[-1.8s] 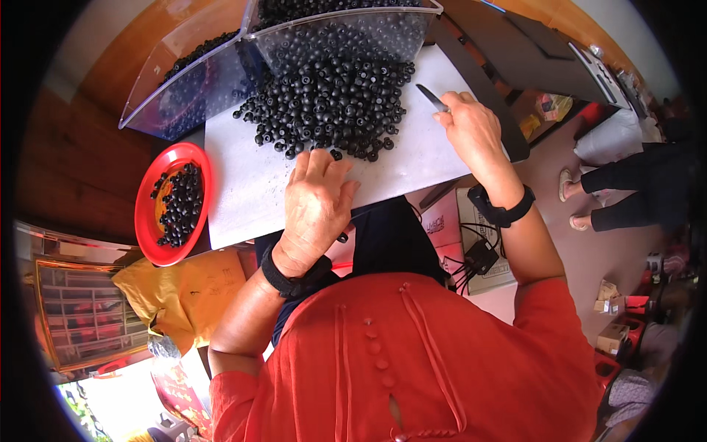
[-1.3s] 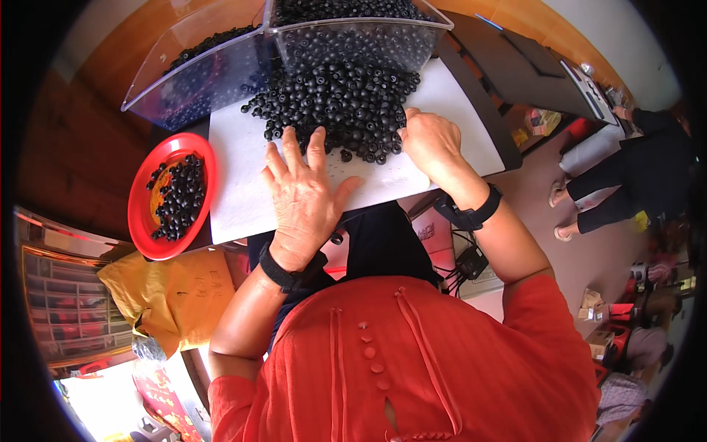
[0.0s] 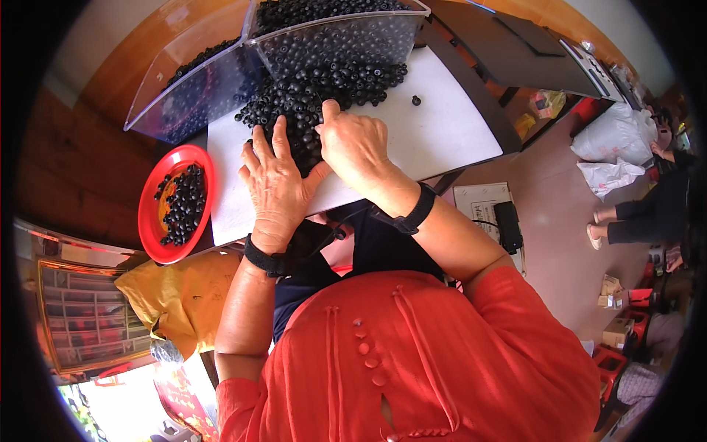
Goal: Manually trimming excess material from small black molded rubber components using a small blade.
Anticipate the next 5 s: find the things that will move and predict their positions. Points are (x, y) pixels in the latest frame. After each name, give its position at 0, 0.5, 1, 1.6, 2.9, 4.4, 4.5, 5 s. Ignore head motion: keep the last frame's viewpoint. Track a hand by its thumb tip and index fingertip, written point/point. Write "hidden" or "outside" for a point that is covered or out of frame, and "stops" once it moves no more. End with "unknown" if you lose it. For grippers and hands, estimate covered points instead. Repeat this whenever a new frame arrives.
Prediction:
small trimming knife: hidden hidden hidden (376, 182) (391, 128) (311, 168) (310, 168) (316, 163)
left hand: (329, 163)/(280, 118) (339, 170)/(295, 119) (333, 172)/(288, 122) (301, 199)/(284, 190) (336, 177)/(335, 167) (261, 206)/(258, 197) (260, 205)/(255, 198) (248, 201)/(244, 193)
right hand: (318, 128)/(332, 122) (325, 126)/(331, 103) (432, 109)/(432, 101) (361, 139)/(361, 117) (387, 129)/(387, 113) (320, 169)/(323, 163) (320, 170)/(323, 163) (324, 168)/(329, 160)

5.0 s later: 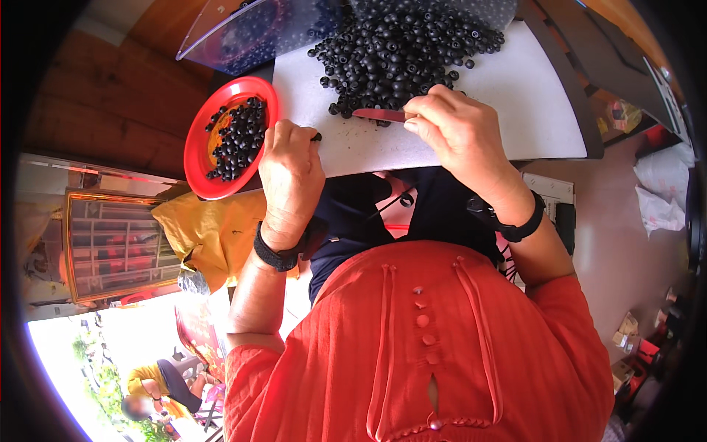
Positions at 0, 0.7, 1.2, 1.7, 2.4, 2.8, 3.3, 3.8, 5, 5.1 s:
small trimming knife: (400, 116) (388, 120) (392, 123) (391, 127) (428, 103) (451, 85) (477, 97) (467, 99) (392, 126) (393, 126)
small black rubber part: (317, 137) (332, 128) (359, 129) (360, 132) hidden hidden hidden hidden hidden hidden
left hand: (313, 143)/(311, 134) (330, 137)/(333, 126) (352, 132)/(365, 115) (358, 135)/(369, 114) (267, 134)/(272, 113) (381, 135)/(390, 121) (422, 126)/(420, 118) (390, 152)/(399, 144) (344, 142)/(346, 132) (343, 143)/(347, 134)
right hand: (408, 123)/(415, 116) (398, 124)/(418, 128) (396, 124)/(423, 137) (394, 126)/(426, 139) (428, 111)/(434, 124) (459, 93)/(455, 103) (483, 102)/(480, 113) (473, 105)/(472, 113) (401, 126)/(424, 133) (401, 126)/(423, 132)

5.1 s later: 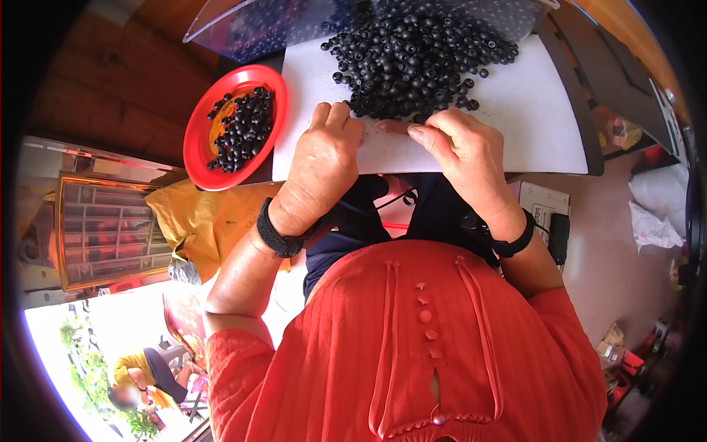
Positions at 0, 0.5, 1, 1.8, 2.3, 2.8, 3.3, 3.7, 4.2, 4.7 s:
small black rubber part: hidden hidden hidden hidden hidden (341, 111) (345, 123) (349, 128) (347, 132) (354, 135)
left hand: (351, 141)/(356, 131) (360, 136)/(371, 124) (358, 137)/(373, 117) (339, 139)/(353, 121) (317, 125)/(316, 107) (334, 117)/(335, 103) (340, 125)/(338, 117) (345, 132)/(345, 124) (346, 138)/(345, 130) (349, 138)/(349, 132)
right hand: (414, 129)/(434, 137) (404, 131)/(419, 143) (402, 131)/(422, 146) (416, 128)/(424, 140) (416, 130)/(427, 139) (416, 129)/(425, 138) (415, 131)/(425, 139) (413, 132)/(426, 141) (413, 132)/(424, 142) (408, 132)/(420, 137)

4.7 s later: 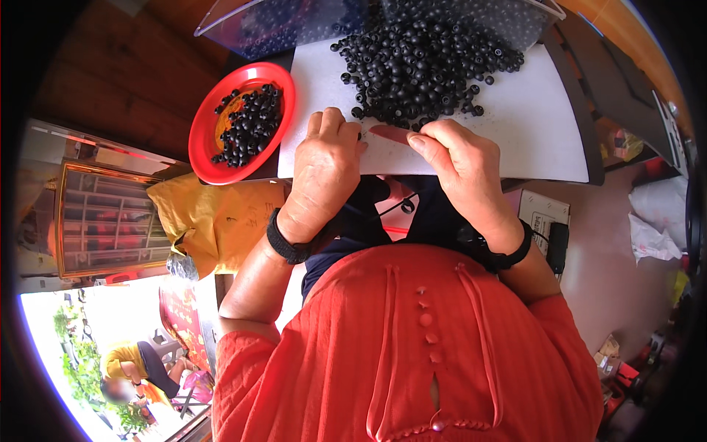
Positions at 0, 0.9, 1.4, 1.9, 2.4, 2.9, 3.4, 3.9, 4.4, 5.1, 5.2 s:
small trimming knife: (404, 136) (392, 130) (394, 129) (392, 132) (391, 135) (399, 134) (390, 137) (400, 136) (411, 127) (429, 120) (441, 123)
small black rubber part: (358, 113) (358, 113) (358, 113) (358, 113) (358, 113) (358, 113) (358, 113) (358, 113) (353, 117) (344, 135) (345, 131)
left hand: (355, 139)/(355, 133) (358, 134)/(372, 115) (355, 136)/(372, 112) (354, 136)/(372, 114) (354, 135)/(373, 119) (353, 138)/(371, 123) (351, 139)/(368, 123) (251, 118)/(252, 102) (349, 126)/(345, 113) (345, 141)/(342, 130) (343, 141)/(339, 131)
right hand: (414, 135)/(425, 140) (401, 129)/(421, 149) (400, 130)/(424, 150) (399, 132)/(423, 150) (398, 135)/(425, 152) (403, 138)/(423, 149) (397, 138)/(420, 153) (410, 136)/(418, 143) (423, 130)/(424, 137) (436, 128)/(434, 130) (443, 128)/(440, 123)

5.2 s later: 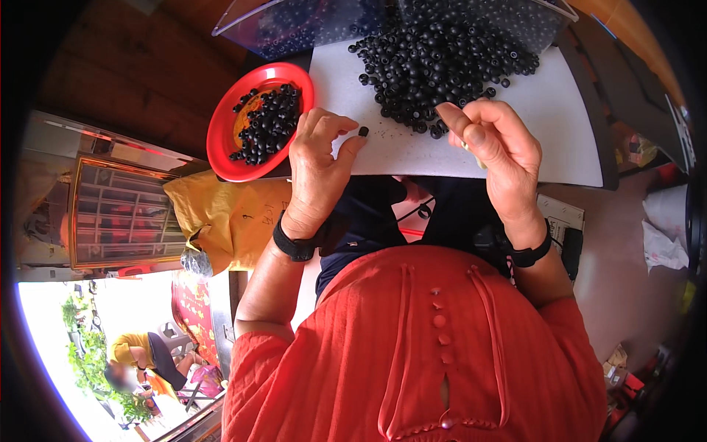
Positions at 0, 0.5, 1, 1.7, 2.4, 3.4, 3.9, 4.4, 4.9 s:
small trimming knife: (458, 125) (411, 136) (401, 146) (401, 133) (401, 132) (410, 132) (411, 133) (421, 123) (414, 126)
small black rubber part: hidden hidden hidden hidden hidden hidden hidden (366, 79) (356, 128)
left hand: (361, 141)/(357, 131) (359, 133)/(361, 122) (358, 133)/(359, 121) (363, 131)/(380, 121) (361, 137)/(376, 118) (363, 137)/(380, 121) (256, 127)/(256, 109) (366, 85)/(366, 71) (351, 142)/(361, 123)
right hand: (461, 130)/(457, 125) (422, 139)/(422, 129) (407, 144)/(421, 144) (404, 137)/(423, 136) (406, 137)/(420, 136) (411, 138)/(424, 139) (416, 138)/(428, 137) (426, 128)/(434, 129) (420, 131)/(427, 134)

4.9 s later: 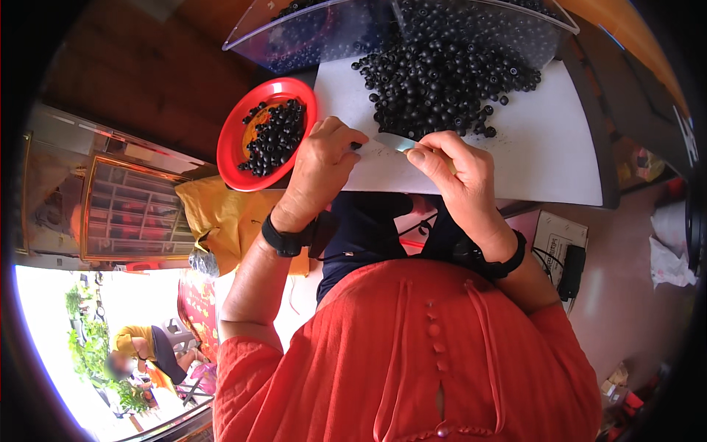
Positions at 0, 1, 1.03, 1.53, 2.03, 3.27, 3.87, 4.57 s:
small trimming knife: (408, 145) (416, 178) (416, 177) (405, 155) (405, 156) (404, 160) (395, 173) (453, 140)
small black rubber part: (356, 145) (359, 145) (359, 146) (368, 156) (372, 157) (374, 160) (378, 161) hidden
left hand: (351, 158)/(361, 140) (356, 150)/(352, 142) (356, 150)/(352, 142) (363, 158)/(372, 146) (370, 161)/(383, 141) (369, 162)/(383, 145) (372, 163)/(387, 150) (359, 152)/(359, 140)
right hand: (413, 151)/(421, 153) (435, 185)/(429, 176) (435, 184)/(430, 175) (414, 157)/(425, 166) (410, 156)/(424, 173) (411, 159)/(428, 175) (402, 169)/(433, 184) (456, 142)/(451, 165)

